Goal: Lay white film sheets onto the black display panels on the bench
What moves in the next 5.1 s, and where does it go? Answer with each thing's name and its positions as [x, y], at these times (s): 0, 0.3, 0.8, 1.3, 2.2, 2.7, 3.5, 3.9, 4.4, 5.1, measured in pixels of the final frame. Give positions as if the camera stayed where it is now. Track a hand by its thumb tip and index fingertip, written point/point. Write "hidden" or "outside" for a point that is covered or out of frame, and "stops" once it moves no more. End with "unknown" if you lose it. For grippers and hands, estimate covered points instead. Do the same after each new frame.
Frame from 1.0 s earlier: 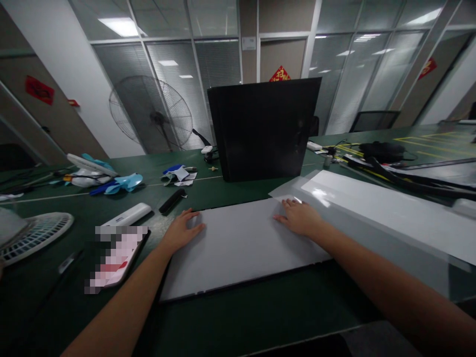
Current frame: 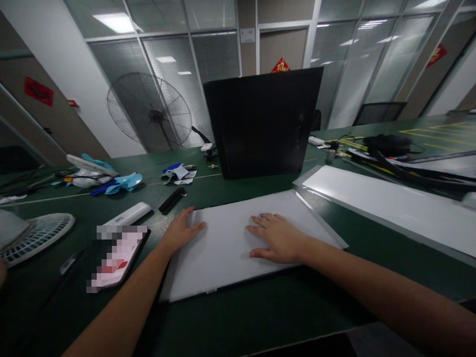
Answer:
white film sheet: [390, 203] [390, 203] [390, 203] [407, 211] [394, 208] [283, 222] [248, 239] stops
translucent film sheet: hidden hidden hidden hidden [392, 207] [392, 207] [392, 207] [392, 207] [390, 208] [356, 211]
left hand: [202, 222]/[194, 209] [201, 222]/[194, 209] [200, 223]/[195, 211] [201, 223]/[196, 211] [203, 224]/[201, 215] [200, 216]/[201, 213] [198, 221]/[196, 211] [196, 224]/[200, 214] stops
right hand: [250, 256]/[248, 226] [259, 229]/[256, 215] [318, 191]/[332, 189] [321, 190]/[330, 188] [318, 185]/[332, 185] [250, 253]/[255, 227] [261, 229]/[258, 213] [320, 183]/[331, 175] [323, 190]/[333, 189] [291, 203]/[289, 200]

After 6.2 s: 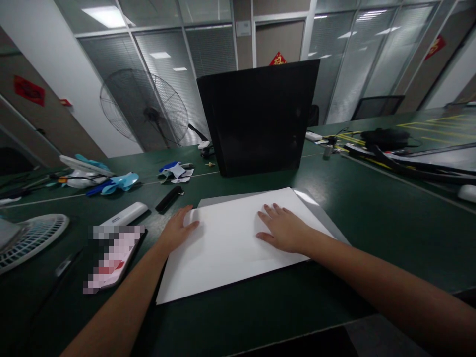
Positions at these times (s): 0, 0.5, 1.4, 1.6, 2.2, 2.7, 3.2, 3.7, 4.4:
black display panel: [245, 240] [245, 240] [245, 240] [245, 240] [246, 237] [245, 229] [249, 216] [246, 216] [371, 212]
white film sheet: [245, 239] [245, 239] [245, 239] [245, 239] [246, 235] [245, 226] [246, 214] [242, 215] [368, 211]
translucent film sheet: [257, 233] [246, 239] [247, 238] [247, 238] [246, 235] [245, 226] [248, 213] [245, 214] [371, 208]
left hand: [197, 221]/[193, 208] [199, 221]/[192, 207] [198, 218]/[194, 209] [196, 219]/[194, 210] [191, 216]/[190, 206] [179, 209]/[180, 208] unknown
right hand: [256, 236]/[259, 212] [248, 246]/[248, 220] [249, 290]/[229, 262] [247, 287]/[235, 269] [244, 283]/[246, 277] [249, 267]/[246, 260] [259, 238]/[251, 234] [252, 238]/[244, 234] [369, 218]/[356, 209]

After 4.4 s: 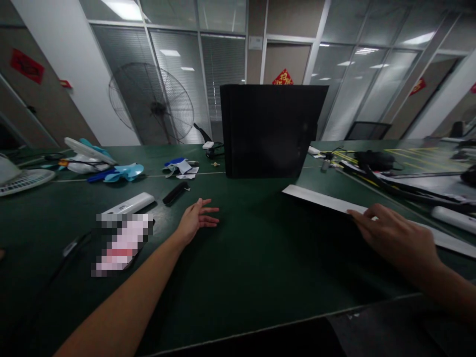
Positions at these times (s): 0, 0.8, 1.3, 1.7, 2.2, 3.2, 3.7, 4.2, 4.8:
black display panel: [364, 218] [364, 185] [352, 188] [333, 212] [367, 194] [311, 264] [258, 237] [256, 222] [256, 222]
white film sheet: [364, 214] hidden hidden [375, 195] stops
translucent film sheet: hidden hidden hidden [334, 209] [367, 190] [385, 216] [385, 216] [385, 216] [336, 194]
left hand: [203, 199]/[211, 200] [198, 205]/[201, 202] [200, 205]/[201, 203] [198, 203]/[200, 201] [199, 204]/[201, 202] [190, 199]/[197, 200] [212, 215]/[210, 207] [212, 215]/[207, 204] [218, 222]/[210, 206]
right hand: [364, 221]/[354, 214] [372, 174]/[374, 172] [364, 175]/[366, 170] [338, 226]/[320, 219] [363, 199]/[355, 198] [295, 303]/[279, 288] [273, 247]/[263, 234] [330, 191]/[344, 191] [331, 193]/[344, 194]

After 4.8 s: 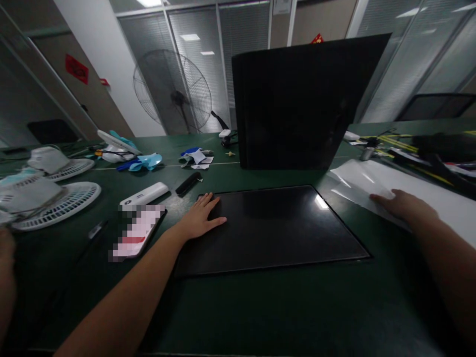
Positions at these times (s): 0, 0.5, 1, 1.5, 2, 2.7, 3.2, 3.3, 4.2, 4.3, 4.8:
white film sheet: [416, 198] [416, 198] [416, 198] [416, 198] [416, 198] [430, 217] [320, 208] [304, 223] [264, 223] stops
translucent film sheet: [387, 196] [333, 207] [270, 230] [265, 229] [261, 233] [261, 233] [261, 233] [261, 233] hidden hidden hidden
left hand: [226, 219]/[219, 200] [220, 208]/[207, 197] [208, 198]/[208, 197] [208, 209]/[207, 196] [210, 208]/[206, 197] [211, 207]/[206, 195] [209, 200]/[200, 191] [206, 195]/[202, 191] [211, 205]/[210, 198] stops
right hand: [374, 193]/[394, 194] [322, 208]/[324, 204] [264, 280]/[259, 237] [330, 193]/[332, 181] [359, 195]/[368, 190] [353, 196]/[370, 193] [312, 212]/[311, 199] [291, 237]/[283, 210] [321, 199]/[315, 190] [337, 191]/[337, 182] [370, 194]/[383, 193]

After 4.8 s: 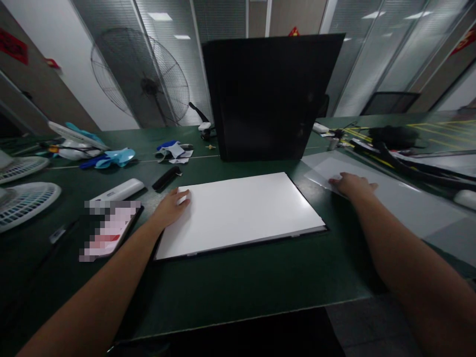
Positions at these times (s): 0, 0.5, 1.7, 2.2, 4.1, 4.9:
translucent film sheet: [376, 196] [376, 197] [255, 207] [242, 209] [218, 215] hidden
translucent film sheet: [446, 233] [446, 233] [446, 233] [446, 233] [254, 225] [250, 220]
left hand: [187, 200]/[188, 192] [186, 199]/[189, 192] [179, 189]/[185, 189] [185, 202]/[188, 189] [180, 188]/[187, 193] [187, 195]/[188, 196]
right hand: [331, 179]/[341, 177] [330, 179]/[343, 179] [259, 221]/[256, 201] [255, 231]/[244, 212] [258, 216]/[253, 207] [254, 224]/[249, 205]

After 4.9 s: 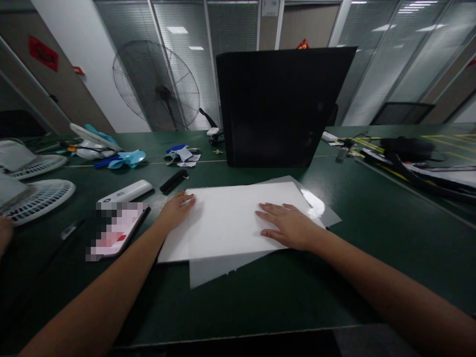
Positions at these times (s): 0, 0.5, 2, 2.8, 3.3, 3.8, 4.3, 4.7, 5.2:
black display panel: [245, 220] [245, 220] [245, 220] [241, 217] [247, 220] [274, 207] [267, 208] [269, 204] [284, 210]
white film sheet: [245, 219] [245, 219] [245, 219] [241, 216] [247, 218] [274, 205] [267, 206] [269, 202] [284, 208]
translucent film sheet: [257, 228] [256, 223] [244, 219] [241, 216] [247, 218] [272, 206] [250, 209] [235, 207] [244, 215]
left hand: [194, 199]/[195, 199] [194, 201]/[192, 199] [190, 198]/[191, 194] [192, 204]/[192, 196] [192, 204]/[193, 196] [213, 240]/[222, 218] [208, 224]/[214, 220] [209, 224]/[214, 219] [213, 249]/[220, 230]
right hand: [261, 233]/[255, 213] [259, 233]/[258, 205] [285, 201]/[304, 186] [304, 186]/[306, 178] [304, 185]/[297, 185] [325, 186]/[321, 182] [328, 180]/[326, 180] [256, 233]/[248, 218] [295, 246]/[269, 238]

